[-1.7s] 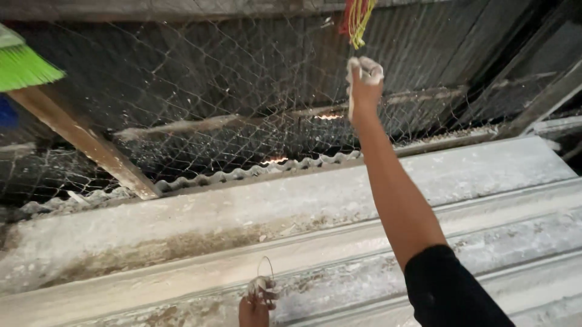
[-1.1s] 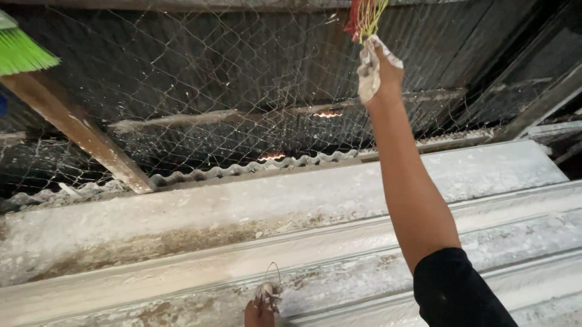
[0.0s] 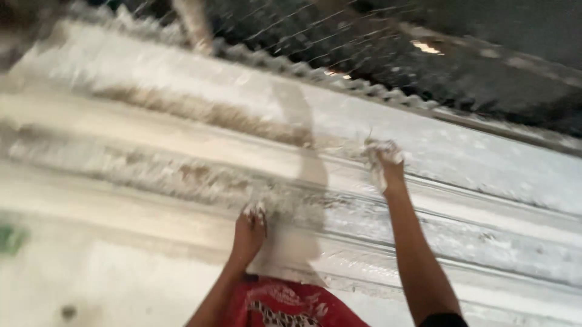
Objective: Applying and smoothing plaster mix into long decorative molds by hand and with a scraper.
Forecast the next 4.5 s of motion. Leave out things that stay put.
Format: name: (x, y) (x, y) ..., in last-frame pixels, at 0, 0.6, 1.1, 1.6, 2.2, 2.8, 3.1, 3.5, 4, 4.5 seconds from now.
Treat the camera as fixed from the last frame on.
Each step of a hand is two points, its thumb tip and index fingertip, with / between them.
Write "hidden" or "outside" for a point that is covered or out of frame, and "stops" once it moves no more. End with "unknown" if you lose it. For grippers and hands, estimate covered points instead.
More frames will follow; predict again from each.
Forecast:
thin string loop: (257, 209) outside outside outside outside outside outside outside outside outside
yellow string loop: (371, 144) (175, 160) outside outside outside outside outside outside hidden hidden
left hand: (257, 210)/(265, 219) (93, 255)/(93, 257) outside outside outside outside outside outside outside outside
right hand: (375, 145)/(380, 142) (168, 170)/(181, 159) outside outside outside outside/(6, 174) (20, 171)/(41, 166) (13, 182)/(37, 178) (8, 183)/(28, 177) outside/(29, 183)

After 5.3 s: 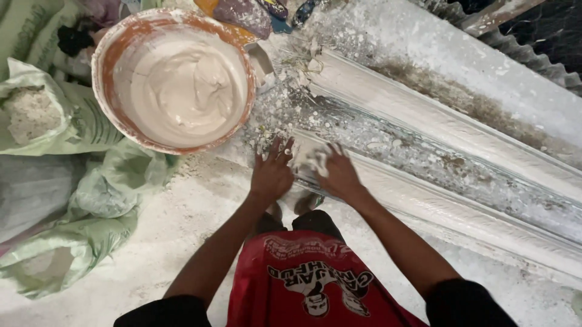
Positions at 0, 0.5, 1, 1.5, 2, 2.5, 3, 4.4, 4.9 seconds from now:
left hand: (290, 174)/(290, 161) (275, 157)/(278, 152) (274, 171)/(273, 162) (297, 170)/(291, 171) (275, 200)/(268, 200) (257, 227)/(250, 218) (264, 180)/(265, 188) (301, 64)/(300, 72) (294, 71)/(292, 78)
right hand: (310, 168)/(320, 163) (296, 150)/(310, 151) (288, 150)/(297, 149) (313, 178)/(329, 167) (393, 215)/(407, 205) (253, 146)/(261, 139) (321, 113)/(324, 117) (314, 84)/(321, 71) (307, 81)/(310, 71)

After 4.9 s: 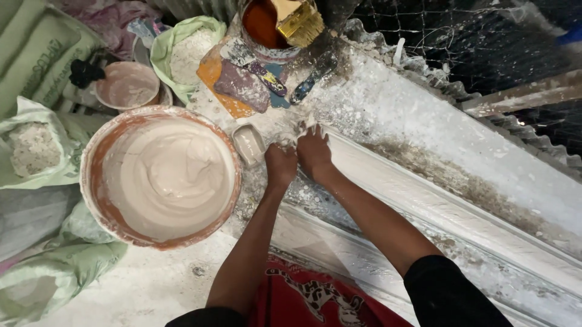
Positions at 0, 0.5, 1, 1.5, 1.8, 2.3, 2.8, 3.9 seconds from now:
left hand: (287, 147)/(286, 151) (289, 132)/(290, 133) (294, 138)/(293, 144) (289, 145)/(272, 130) (302, 169)/(305, 164) (318, 163)/(316, 150) (360, 187)/(359, 171) (312, 171)/(313, 155)
right hand: (300, 156)/(305, 144) (303, 145)/(310, 135) (336, 146)/(342, 142) (325, 158)/(336, 150) (327, 156)/(340, 151) (337, 155)/(349, 154) (401, 191)/(412, 185) (334, 176)/(347, 170)

